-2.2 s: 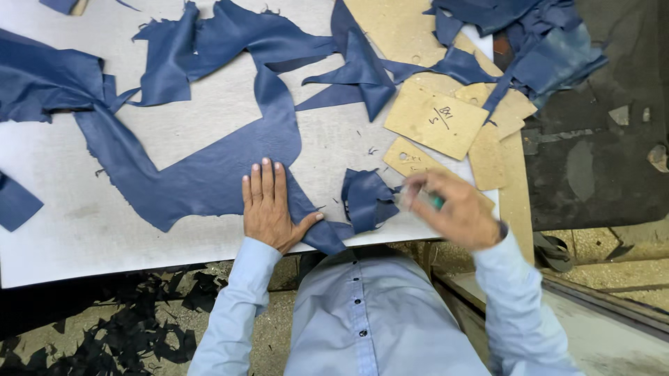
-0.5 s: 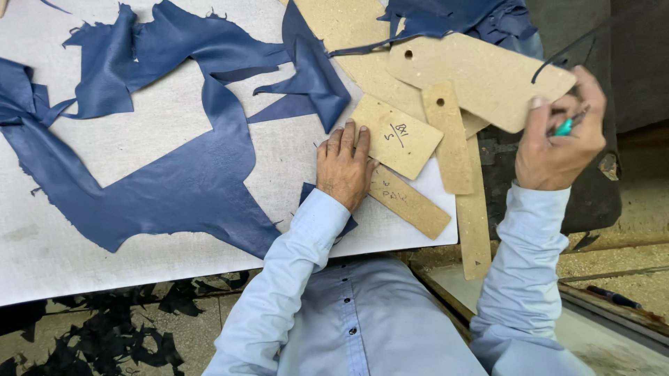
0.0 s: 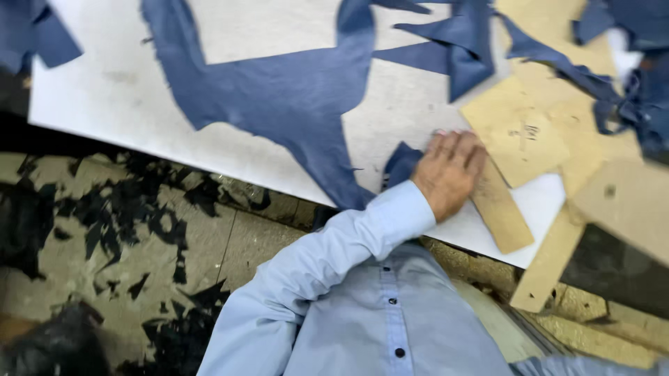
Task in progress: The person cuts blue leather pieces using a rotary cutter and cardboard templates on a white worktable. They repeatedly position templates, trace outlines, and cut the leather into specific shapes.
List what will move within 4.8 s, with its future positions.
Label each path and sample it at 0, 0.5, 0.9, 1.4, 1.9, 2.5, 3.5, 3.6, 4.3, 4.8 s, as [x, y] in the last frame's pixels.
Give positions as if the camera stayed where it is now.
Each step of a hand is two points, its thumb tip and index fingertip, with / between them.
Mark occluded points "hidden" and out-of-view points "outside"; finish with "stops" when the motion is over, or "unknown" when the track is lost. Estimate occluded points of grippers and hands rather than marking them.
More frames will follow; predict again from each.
green-handled cutting knife: [563, 188] [420, 162] [325, 144] [261, 115] [257, 112] [274, 105] [273, 102] [273, 103] [154, 80] [216, 87]
large plain cardboard template with hole: [550, 163] [414, 200] [213, 135] [140, 40] [170, 40] [179, 36] [175, 30] [176, 30] [186, 36] [211, 36]
left hand: [468, 172]/[476, 143] [333, 235]/[331, 194] [181, 180]/[189, 175] [136, 103]/[125, 87] [153, 105]/[144, 86] [149, 91]/[145, 77] [143, 82]/[139, 70] [143, 82]/[138, 71] [179, 69]/[201, 54] [187, 91]/[233, 53]

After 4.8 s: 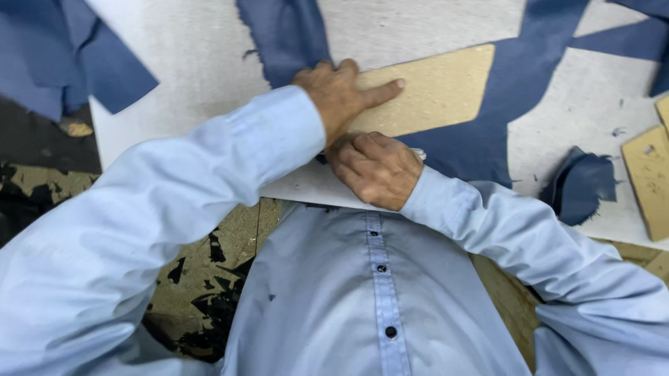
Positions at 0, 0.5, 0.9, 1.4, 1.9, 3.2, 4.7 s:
green-handled cutting knife: [418, 155] [516, 128] [505, 50] [514, 144] [344, 71] hidden [430, 227]
large plain cardboard template with hole: [423, 94] [416, 97] [425, 91] [416, 92] [445, 82] [419, 100] [410, 148]
left hand: [341, 144]/[402, 88] [337, 128]/[407, 90] [338, 137]/[413, 86] [358, 144]/[403, 88] [418, 206]/[398, 129] [381, 103]/[413, 81] [354, 222]/[376, 188]
right hand: [355, 167]/[339, 152] [530, 135]/[532, 123] [504, 72]/[516, 51] [503, 149]/[512, 138] [324, 89]/[301, 70] [294, 140]/[295, 120] [417, 209]/[442, 191]

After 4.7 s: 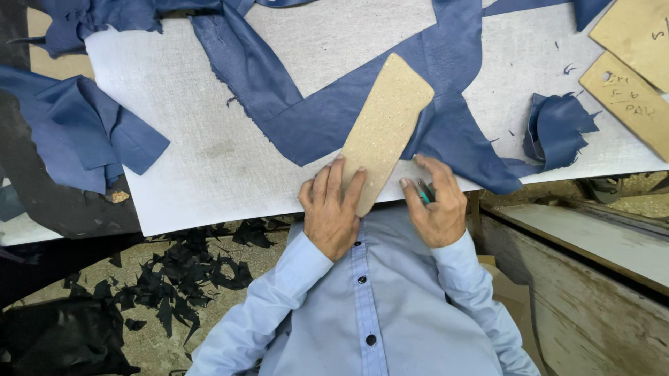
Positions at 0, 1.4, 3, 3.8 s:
green-handled cutting knife: [423, 193] [524, 186] [329, 167] [359, 153]
large plain cardboard template with hole: [385, 131] [515, 124] [281, 124] hidden
rectangular blue leather piece: [324, 117] [293, 88] [266, 36] hidden
left hand: [358, 213]/[364, 172] [297, 132]/[281, 108] [270, 176]/[269, 159] unknown
right hand: [407, 180]/[422, 156] [506, 166]/[511, 159] [307, 159]/[317, 133] [337, 143]/[350, 124]

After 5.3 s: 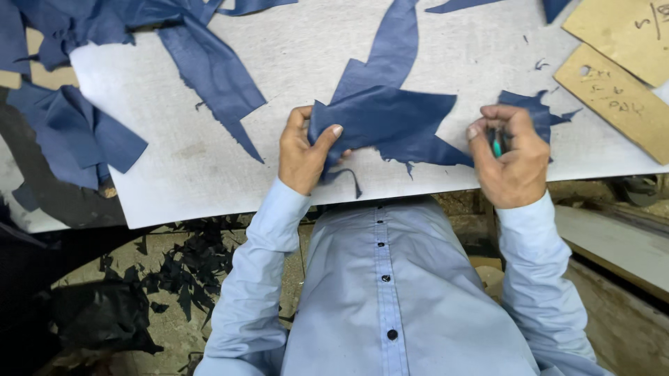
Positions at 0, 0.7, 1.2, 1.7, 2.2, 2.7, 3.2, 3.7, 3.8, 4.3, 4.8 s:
green-handled cutting knife: [497, 145] [438, 154] [486, 151] [482, 160] [514, 162] [449, 192] [425, 193] stops
irregular blue leather sheet: [382, 120] [339, 117] [387, 129] [398, 126] [384, 125] [374, 125] [373, 126] [372, 123] [369, 118] stops
left hand: [340, 128]/[326, 115] [295, 142]/[270, 94] [358, 173]/[334, 131] [379, 151]/[350, 88] [352, 159]/[336, 114] [347, 194]/[339, 164] [343, 188]/[339, 159] [317, 64]/[295, 30] [289, 46]/[286, 30] [254, 35]/[242, 7] [226, 23]/[222, 18]
right hand: [475, 131]/[490, 117] [421, 146]/[431, 138] [452, 151]/[467, 155] [454, 160]/[472, 159] [503, 165]/[515, 151] [442, 189]/[455, 178] [418, 195]/[431, 181] [416, 189]/[427, 175] stops

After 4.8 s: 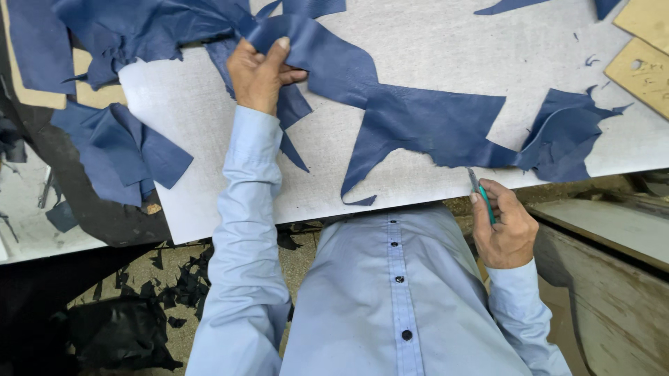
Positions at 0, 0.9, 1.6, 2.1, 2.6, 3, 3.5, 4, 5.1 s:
green-handled cutting knife: [482, 194] [572, 166] [475, 232] [494, 224] [461, 179] [575, 132] [430, 132] [437, 220] [428, 111]
irregular blue leather sheet: [423, 120] [430, 117] [447, 220] hidden hidden hidden hidden hidden hidden
large ragged blue leather piece: [157, 23] [157, 23] [157, 23] [182, 31] [264, 126] [337, 129] [328, 117] [333, 119] [331, 147]
left hand: [279, 36]/[272, 31] [211, 89]/[198, 87] [424, 260]/[441, 237] [291, 111]/[286, 100] [382, 179]/[387, 157] [388, 171]/[390, 145] [399, 146]/[411, 119] [399, 154]/[407, 120] [296, 170]/[267, 147]
right hand: [475, 194]/[485, 180] [538, 152]/[590, 129] [467, 240]/[462, 226] [471, 220]/[473, 209] [434, 170]/[438, 165] [552, 135]/[573, 121] [428, 141]/[438, 125] [438, 216]/[447, 199] [407, 120]/[433, 111]

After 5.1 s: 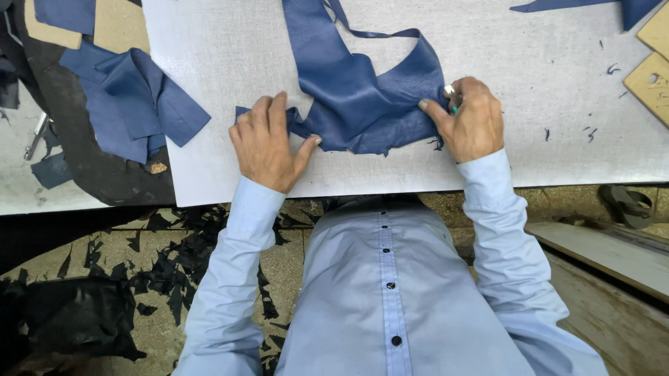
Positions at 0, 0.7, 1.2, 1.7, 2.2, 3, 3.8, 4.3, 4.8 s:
green-handled cutting knife: [452, 100] [491, 157] [563, 4] [505, 151] [477, 88] [418, 153] [568, 176] outside [562, 214]
narrow cardboard template with handwriting: [650, 88] [650, 88] [650, 88] [650, 88] [650, 88] [650, 88] [650, 88] [634, 136] [524, 143]
large ragged blue leather piece: [366, 110] [374, 150] outside [393, 129] [400, 130] [393, 124] [385, 110] [385, 126] [388, 125]
left hand: [314, 141]/[290, 112] [283, 215]/[277, 213] [126, 23]/outside [315, 194]/[325, 168] [406, 176]/[374, 106] [387, 118]/[361, 46] [387, 199]/[374, 126] [366, 201]/[331, 144] [323, 189]/[320, 179]
right hand: [430, 107]/[456, 101] [462, 166]/[477, 173] outside/[597, 1] [483, 138]/[496, 130] [453, 89]/[466, 93] [413, 145]/[428, 115] [562, 159]/[584, 137] [636, 179]/outside [537, 189]/[539, 188]

